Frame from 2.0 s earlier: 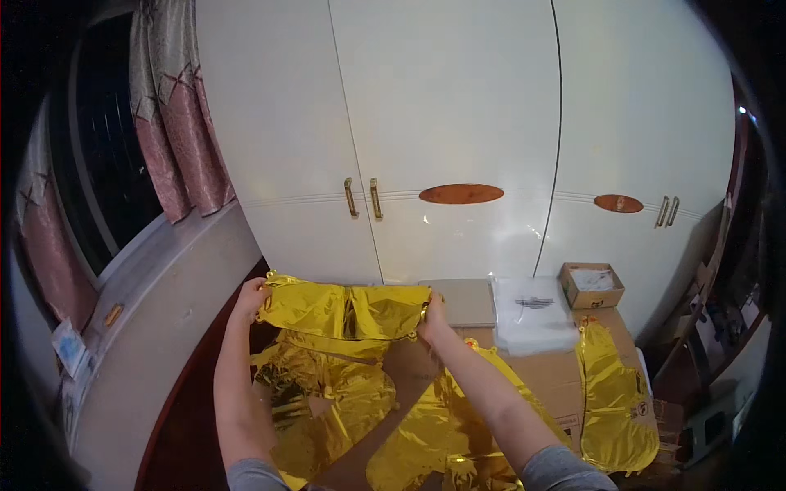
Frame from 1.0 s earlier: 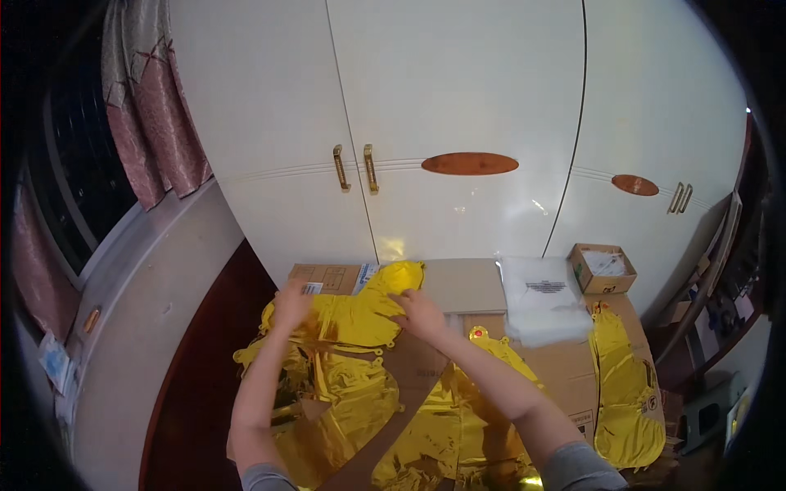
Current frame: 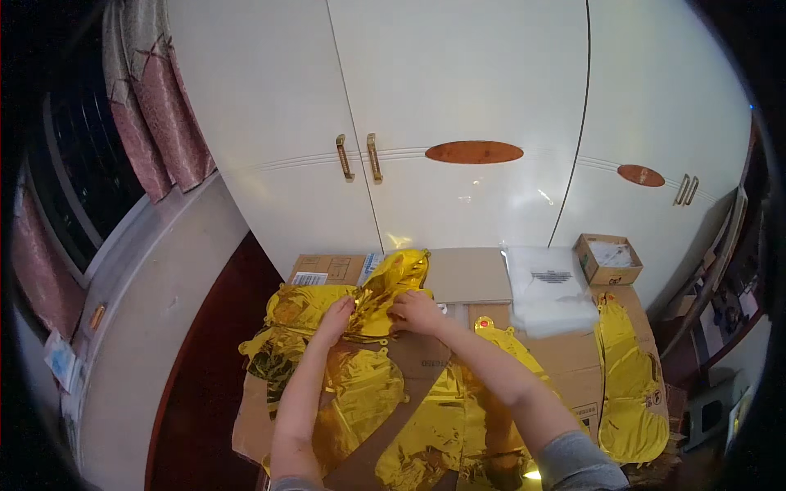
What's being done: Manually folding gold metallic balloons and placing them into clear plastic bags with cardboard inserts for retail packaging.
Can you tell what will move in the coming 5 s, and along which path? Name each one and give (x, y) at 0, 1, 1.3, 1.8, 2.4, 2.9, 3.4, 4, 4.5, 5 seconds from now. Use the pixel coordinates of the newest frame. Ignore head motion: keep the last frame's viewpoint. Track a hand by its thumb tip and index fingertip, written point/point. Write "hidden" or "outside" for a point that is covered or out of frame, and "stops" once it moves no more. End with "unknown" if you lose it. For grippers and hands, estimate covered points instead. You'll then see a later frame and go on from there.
gold foil balloon: (383, 291) (380, 286) (381, 285) (377, 284) (375, 292) (379, 283) (280, 215) (315, 281) (528, 381) (532, 418)
left hand: (352, 300)/(355, 302) (361, 317)/(360, 309) (369, 313)/(366, 310) (364, 310)/(362, 313) (358, 302)/(359, 307) (367, 311)/(363, 296) (249, 239)/(250, 239) (266, 316)/(274, 301) (460, 331)/(466, 316) (475, 419)/(495, 411)
right hand: (392, 328)/(395, 316) (388, 310)/(387, 301) (391, 301)/(394, 297) (386, 308)/(387, 300) (389, 316)/(390, 312) (377, 321)/(376, 297) (375, 324)/(381, 296) (420, 309)/(447, 219) (592, 389)/(579, 336) (575, 484)/(568, 476)

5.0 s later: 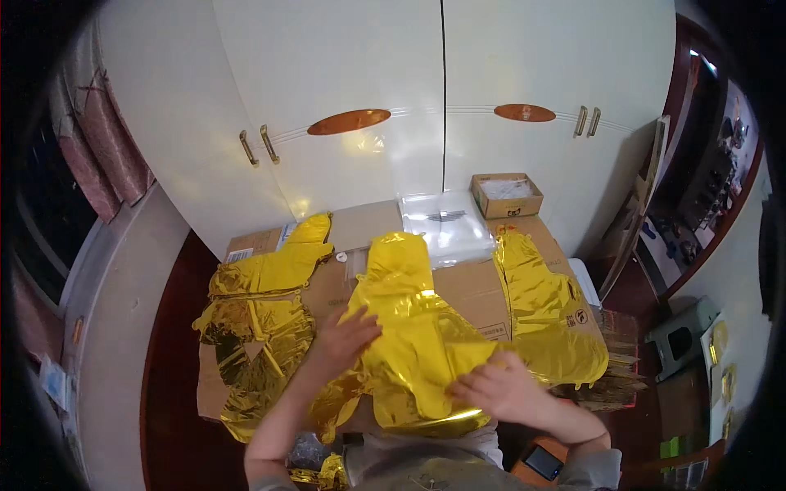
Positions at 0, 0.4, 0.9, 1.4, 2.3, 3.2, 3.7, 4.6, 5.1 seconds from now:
gold foil balloon: (409, 329) (408, 361) (409, 359) (407, 351) (404, 350) (407, 354) (406, 353) (409, 359) (413, 362)
left hand: (367, 340)/(379, 329) (375, 396)/(387, 386) (406, 371)/(404, 336) (397, 356)/(399, 321) (398, 355)/(404, 322) (399, 359)/(405, 324) (400, 358)/(397, 319) (403, 356)/(409, 326) (407, 360)/(411, 326)
right hand: (471, 393)/(456, 383) (463, 432)/(453, 425) (461, 421)/(453, 406) (430, 338)/(424, 322) (430, 335)/(425, 315) (426, 328)/(438, 322) (422, 338)/(415, 321) (425, 358)/(420, 318) (474, 428)/(474, 429)

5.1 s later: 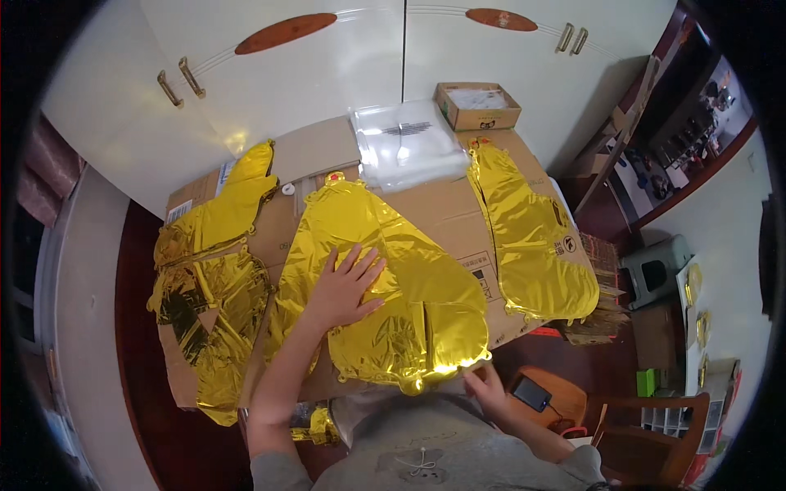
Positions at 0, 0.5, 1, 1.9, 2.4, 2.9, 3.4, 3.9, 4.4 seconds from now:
gold foil balloon: (388, 302) (388, 301) (385, 300) (366, 294) (364, 295) (371, 296) stops
left hand: (380, 301)/(381, 260) (383, 303)/(384, 260) (382, 304)/(383, 262) (381, 301)/(382, 260) (386, 321)/(382, 261) (386, 316)/(382, 260) unknown
right hand: (464, 372)/(462, 371) (459, 368)/(454, 369) (460, 366)/(456, 371) (399, 380)/(398, 369) (381, 383)/(375, 371) (398, 298)/(392, 273) (401, 294)/(394, 273) (398, 293)/(391, 273) (397, 287)/(396, 276)

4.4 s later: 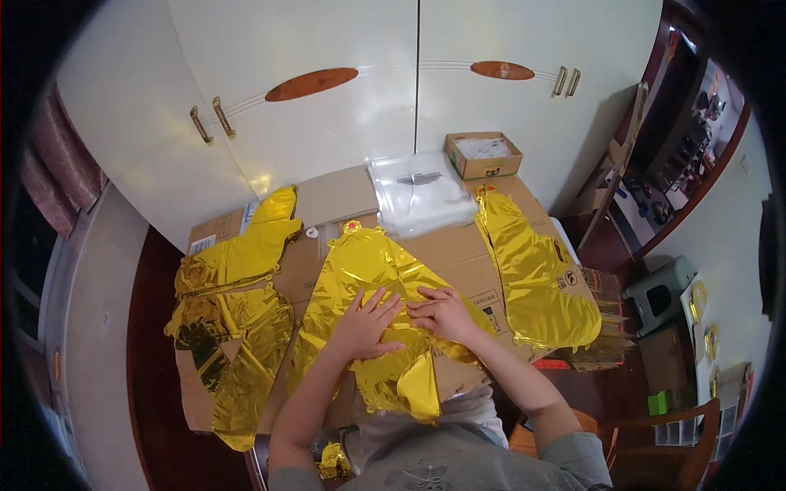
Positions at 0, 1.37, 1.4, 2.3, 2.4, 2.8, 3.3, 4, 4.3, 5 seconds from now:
right hand: (414, 325)/(412, 314) (424, 311)/(421, 297) (428, 308)/(426, 293) (428, 325)/(416, 310) (420, 319)/(408, 309) (417, 321)/(405, 313) (413, 331)/(404, 313) (418, 352)/(403, 313) stops

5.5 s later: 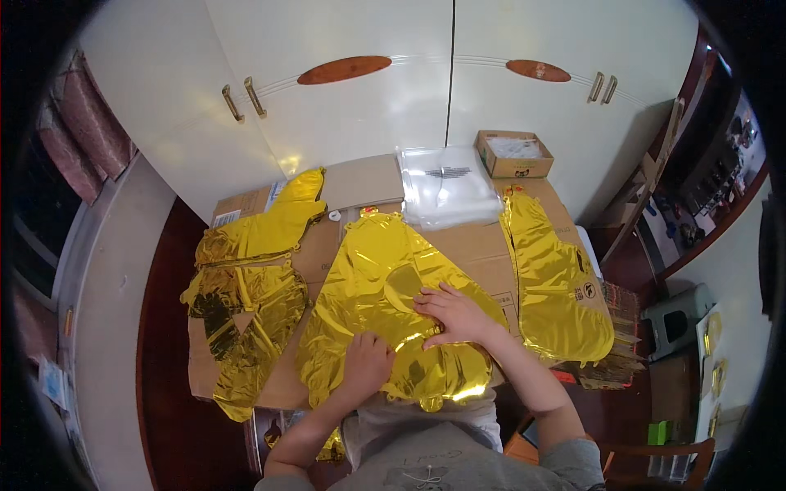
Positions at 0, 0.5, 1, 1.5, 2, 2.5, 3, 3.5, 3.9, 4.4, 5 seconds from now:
left hand: (392, 355)/(384, 350) (398, 355)/(388, 348) (385, 353)/(375, 350) (436, 398)/(441, 373) (437, 415)/(446, 373) (438, 416)/(444, 371) (437, 417)/(431, 364) (422, 390)/(416, 340) (410, 386)/(420, 344) (426, 366)/(427, 331) (428, 372)/(431, 330)
right hand: (425, 349)/(417, 306) (426, 348)/(416, 305) (425, 348)/(417, 305) (426, 347)/(417, 305) (422, 330)/(416, 306) (460, 342)/(463, 327) (458, 395)/(458, 396) (430, 406)/(427, 397) (434, 389)/(431, 370) (432, 390)/(429, 370) (449, 379)/(440, 361)

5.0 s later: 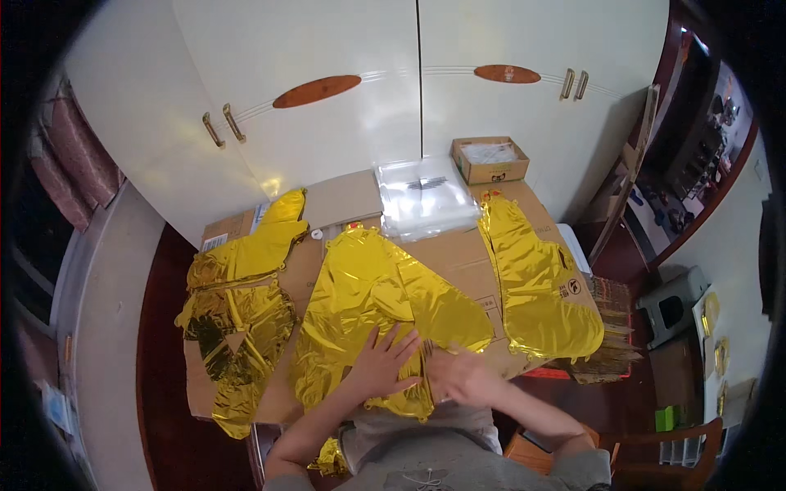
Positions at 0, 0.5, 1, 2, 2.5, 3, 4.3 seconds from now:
gold foil balloon: (386, 325) (389, 333) (387, 331) (380, 333) (389, 334) (392, 334) (393, 340)
large A-shaped gold foil balloon: (431, 301) (431, 301) (431, 301) (431, 301) (431, 301) (444, 312) (403, 319)
left hand: (418, 379)/(418, 338) (428, 391)/(427, 349) (395, 372)/(370, 330) (377, 364)/(352, 330) unknown
right hand: (438, 385)/(428, 368) (436, 345)/(427, 323) (419, 325)/(414, 306) (408, 331)/(400, 314) (421, 326)/(413, 304) (467, 329)/(482, 296) (427, 332)/(421, 311)

